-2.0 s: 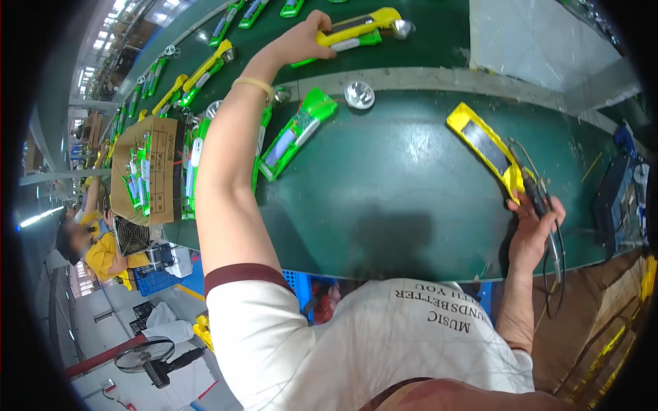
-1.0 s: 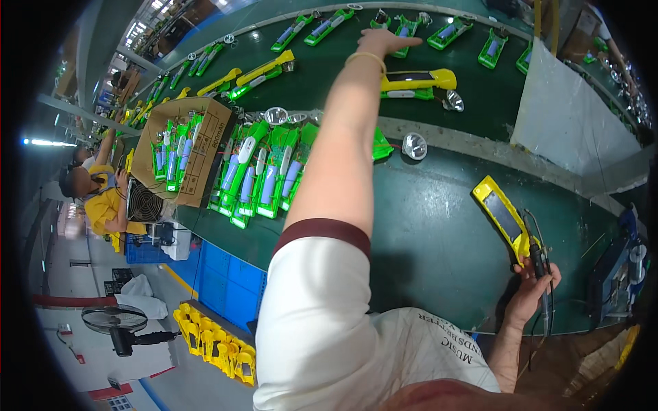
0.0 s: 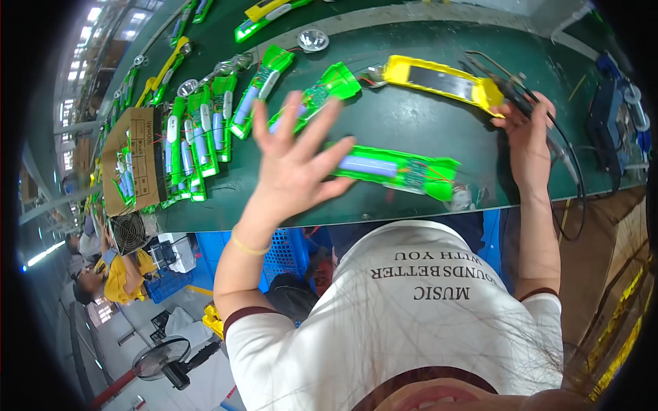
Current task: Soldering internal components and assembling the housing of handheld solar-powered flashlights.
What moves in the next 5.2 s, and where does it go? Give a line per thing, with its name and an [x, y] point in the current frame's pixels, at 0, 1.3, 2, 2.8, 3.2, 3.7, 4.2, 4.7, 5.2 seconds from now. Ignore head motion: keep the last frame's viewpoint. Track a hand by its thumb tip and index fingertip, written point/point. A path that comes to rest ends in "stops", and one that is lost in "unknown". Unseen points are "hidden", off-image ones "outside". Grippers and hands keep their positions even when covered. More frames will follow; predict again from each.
soldering iron with solder feed tube: [526, 105] [513, 163] [499, 175] [504, 167] [506, 169] [500, 176] [503, 170] [504, 168] [508, 173]
yellow solar panel cover: [442, 82] [391, 109] stops
green flashlight body with battery: [391, 170] [396, 150] [401, 148] [391, 148] [396, 150] [398, 150] [400, 150] [400, 151] [390, 150]
left hand: [347, 173]/[350, 144] [392, 164]/[397, 148] [387, 157]/[387, 150] [366, 161]/[360, 148] [387, 165]/[392, 155] [386, 159]/[388, 152] [387, 160]/[389, 151] [392, 159]/[388, 153] [377, 176]/[381, 166]
right hand: [543, 106]/[525, 92] [515, 155]/[518, 145] [477, 170]/[498, 160] [499, 166]/[510, 155] [506, 167]/[514, 157] [480, 173]/[498, 160] [492, 168]/[506, 157] [499, 165]/[511, 156] [505, 172]/[514, 159]

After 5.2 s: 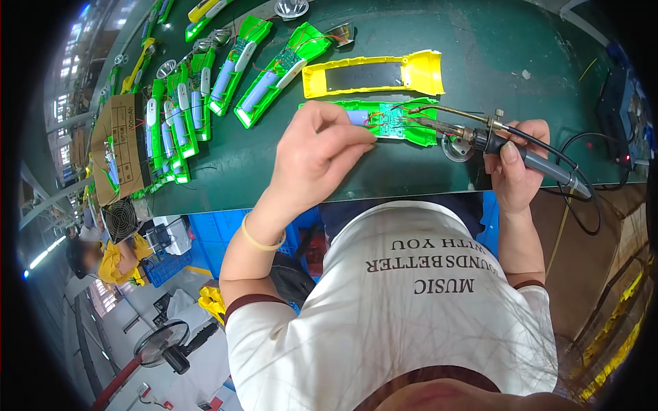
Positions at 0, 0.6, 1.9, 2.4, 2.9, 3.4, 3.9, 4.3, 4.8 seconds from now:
soldering iron with solder feed tube: [509, 149] [501, 153] [511, 58] [510, 124] [492, 130] [507, 106] [492, 100] [488, 100] [456, 111]
yellow solar panel cover: [372, 76] [372, 76] [372, 76] [374, 97] [389, 101] [390, 98] [403, 107] [383, 111] [366, 103]
green flashlight body with battery: [375, 120] [381, 119] [367, 143] stops
left hand: [358, 149]/[362, 138] [365, 145]/[379, 133] [409, 117]/[409, 106] [375, 112]/[378, 107] [375, 111]/[377, 106] [378, 107]/[377, 102] [387, 115]/[387, 112] [365, 129]/[355, 115] [320, 101]/[320, 99]
right hand: [505, 147]/[517, 135] [484, 149]/[502, 138] [511, 47]/[504, 41] [505, 119]/[511, 113] [468, 126]/[484, 118] [484, 97]/[494, 82] [468, 90]/[480, 80] [476, 92]/[482, 83] [433, 111]/[454, 96]

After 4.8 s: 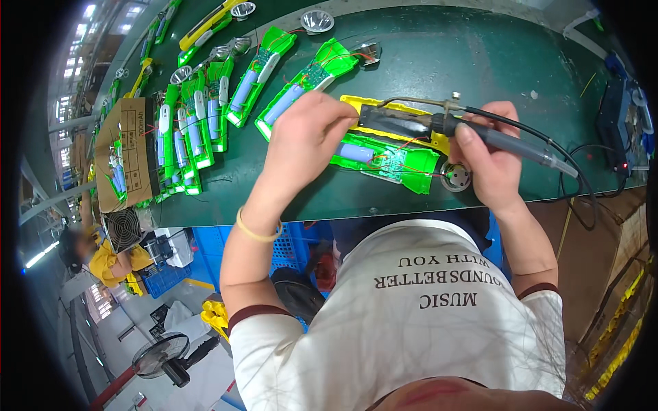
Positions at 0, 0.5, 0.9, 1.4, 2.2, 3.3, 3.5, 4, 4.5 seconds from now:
soldering iron with solder feed tube: [478, 134] [457, 138] [482, 130] [499, 116] [481, 59] [513, 76] [509, 77] [478, 88] [554, 121]
yellow solar panel cover: [396, 123] [387, 127] [396, 128] [403, 128] [408, 173] outside stops
green flashlight body with battery: [378, 160] [378, 160] [378, 160] [378, 160] [398, 191] [249, 1] stops
green flashlight body with battery: [305, 84] [305, 84] [305, 84] [305, 84] [305, 84] [427, 83] [423, 80] [390, 95] [389, 97]
green flashlight body with battery: hidden hidden hidden hidden hidden outside outside [397, 151] [411, 150]
left hand: [348, 118]/[348, 117] [352, 126]/[352, 120] [354, 124]/[352, 118] [353, 125]/[354, 118] [358, 185]/[368, 158] outside outside [359, 170]/[363, 133] [380, 170]/[376, 123]
right hand: [458, 133]/[476, 119] [433, 140]/[452, 126] [479, 126]/[488, 116] [503, 116]/[504, 104] [521, 66]/[483, 43] [547, 95]/[520, 73] [538, 94]/[514, 72] [516, 89]/[478, 70] [589, 147]/[563, 116]

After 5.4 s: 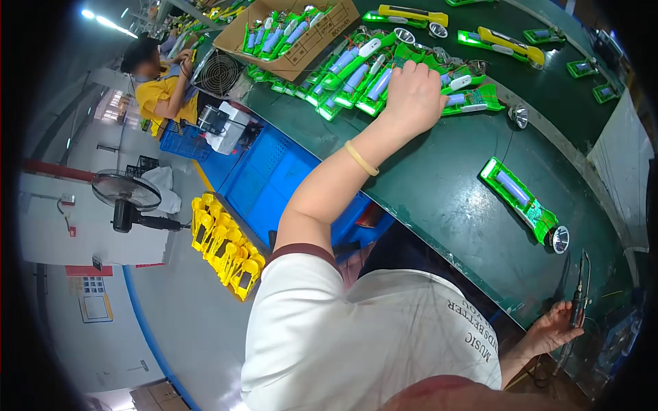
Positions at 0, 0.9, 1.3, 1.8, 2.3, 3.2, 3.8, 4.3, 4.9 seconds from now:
soldering iron with solder feed tube: [579, 303] [583, 296] [592, 292] [596, 286] [595, 288] [585, 276] [605, 338] hidden hidden
green flashlight body with battery: [385, 82] [389, 101] [389, 101] [389, 101] [389, 101] hidden hidden hidden hidden
cardboard box for yellow covers: [228, 247] [228, 247] [228, 247] [233, 248] [232, 243] [194, 216] [581, 183] [640, 145] hidden
pile of yellow covers: [226, 247] [226, 247] [226, 247] [229, 247] [229, 242] [184, 203] [576, 159] hidden [645, 191]
left hand: [446, 102]/[433, 82] [456, 135]/[461, 97] [250, 181]/[236, 172] [218, 278]/[228, 270] [214, 265]/[223, 255] [160, 251]/[159, 239] [474, 39]/[495, 42] [617, 131]/[613, 93] unknown
right hand: [580, 331]/[581, 305] [585, 325]/[582, 299] [597, 320]/[589, 294] [603, 307]/[593, 283] [600, 304]/[593, 282] [593, 296]/[591, 268] [593, 372]/[608, 342] unknown

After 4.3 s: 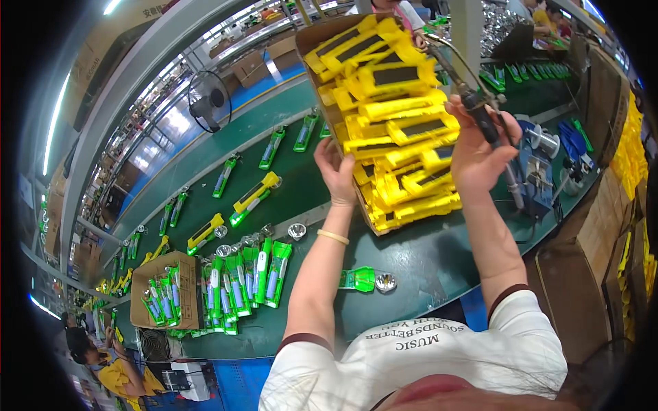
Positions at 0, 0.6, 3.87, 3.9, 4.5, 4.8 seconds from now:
soldering iron with solder feed tube: [485, 123] [464, 114] [514, 249] [511, 249] [504, 249] [502, 252]
cardboard box for yellow covers: [375, 123] [363, 99] outside stops
pile of yellow covers: [396, 123] [401, 131] [428, 210] stops
yellow solar panel cover: hidden hidden [373, 145] [371, 146] [412, 110] [403, 115]
left hand: [349, 156]/[328, 139] [361, 119]/[336, 113] [341, 177]/[332, 149] [338, 176]/[330, 151] [406, 126]/[405, 101] [392, 106]/[381, 92]
right hand: [514, 158]/[497, 108] [485, 143]/[478, 106] [529, 269]/[525, 244] [525, 267]/[521, 245] [516, 273]/[512, 248] [515, 272]/[511, 249]

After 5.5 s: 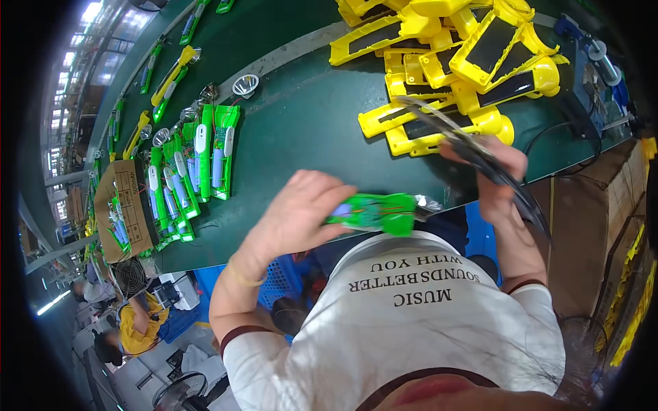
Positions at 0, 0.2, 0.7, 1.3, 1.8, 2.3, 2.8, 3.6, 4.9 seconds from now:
soldering iron with solder feed tube: [475, 156] [473, 127] [511, 151] [519, 168] [502, 182] [501, 162] [444, 152] [444, 163] [417, 186]
green flashlight body with battery: [368, 212] [413, 191] [401, 196] [401, 196] [401, 196] [401, 194] [356, 206] [316, 191] [311, 187]
yellow solar panel cover: [447, 132] [447, 132] [446, 158] [444, 160] [429, 162] [418, 153] [353, 171] [296, 158] [296, 158]
yellow solar panel cover: [401, 114] [401, 114] [418, 125] [401, 128] stops
left hand: [343, 227]/[353, 191] [396, 211]/[409, 176] [368, 127]/[375, 113] [414, 239]/[429, 217] [358, 218]/[324, 152] [363, 204]/[352, 156] [325, 220]/[311, 192] [304, 210]/[288, 172] [310, 193]/[306, 187]
right hand: [506, 199]/[479, 137] [521, 170]/[476, 101] [529, 200]/[504, 142] [550, 215]/[538, 162] [528, 217]/[510, 177] [529, 188]/[510, 148] [468, 176]/[446, 132] [460, 181]/[460, 151] [392, 190]/[410, 172]

